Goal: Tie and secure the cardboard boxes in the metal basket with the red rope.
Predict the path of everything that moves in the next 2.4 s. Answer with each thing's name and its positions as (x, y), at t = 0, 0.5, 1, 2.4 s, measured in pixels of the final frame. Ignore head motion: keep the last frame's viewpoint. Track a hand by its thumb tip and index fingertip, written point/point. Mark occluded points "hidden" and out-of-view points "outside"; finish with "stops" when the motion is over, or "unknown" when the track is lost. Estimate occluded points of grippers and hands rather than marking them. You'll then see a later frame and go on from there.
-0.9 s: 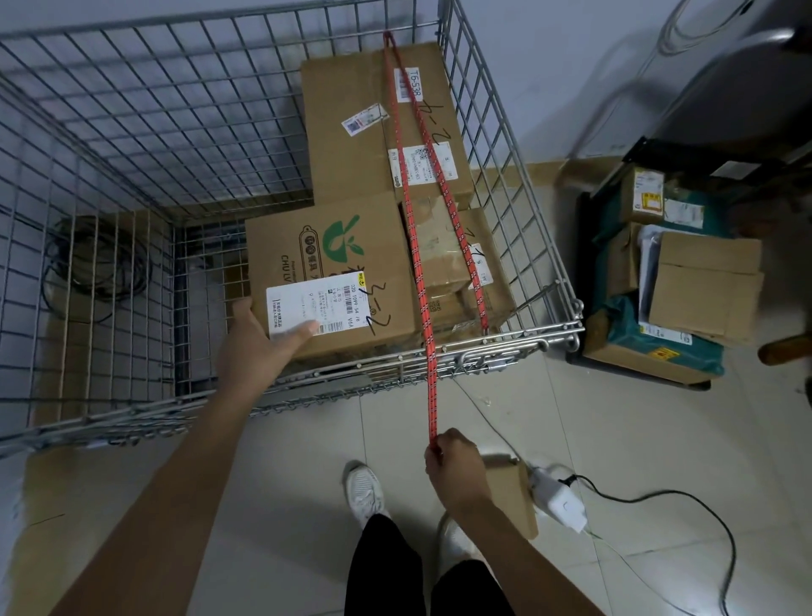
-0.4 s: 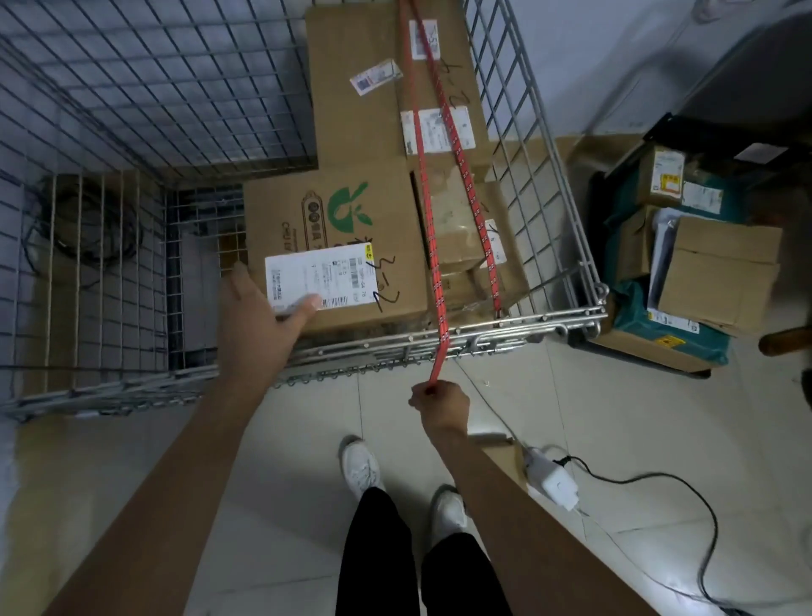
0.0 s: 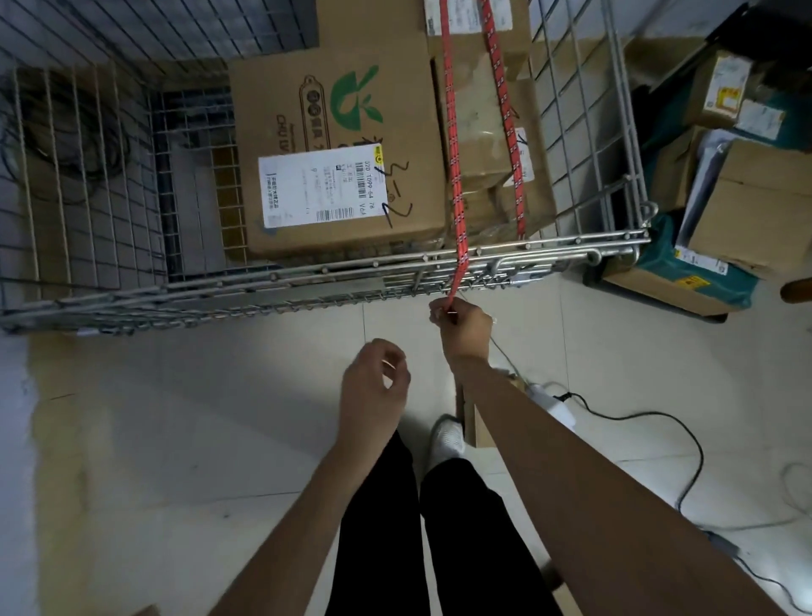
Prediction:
left hand: (400, 362)/(405, 362) (431, 300)/(435, 296) (431, 296)/(434, 301) (425, 297)/(431, 299)
right hand: (443, 317)/(428, 312) (430, 301)/(424, 301) (431, 297)/(430, 299) (440, 293)/(438, 297)

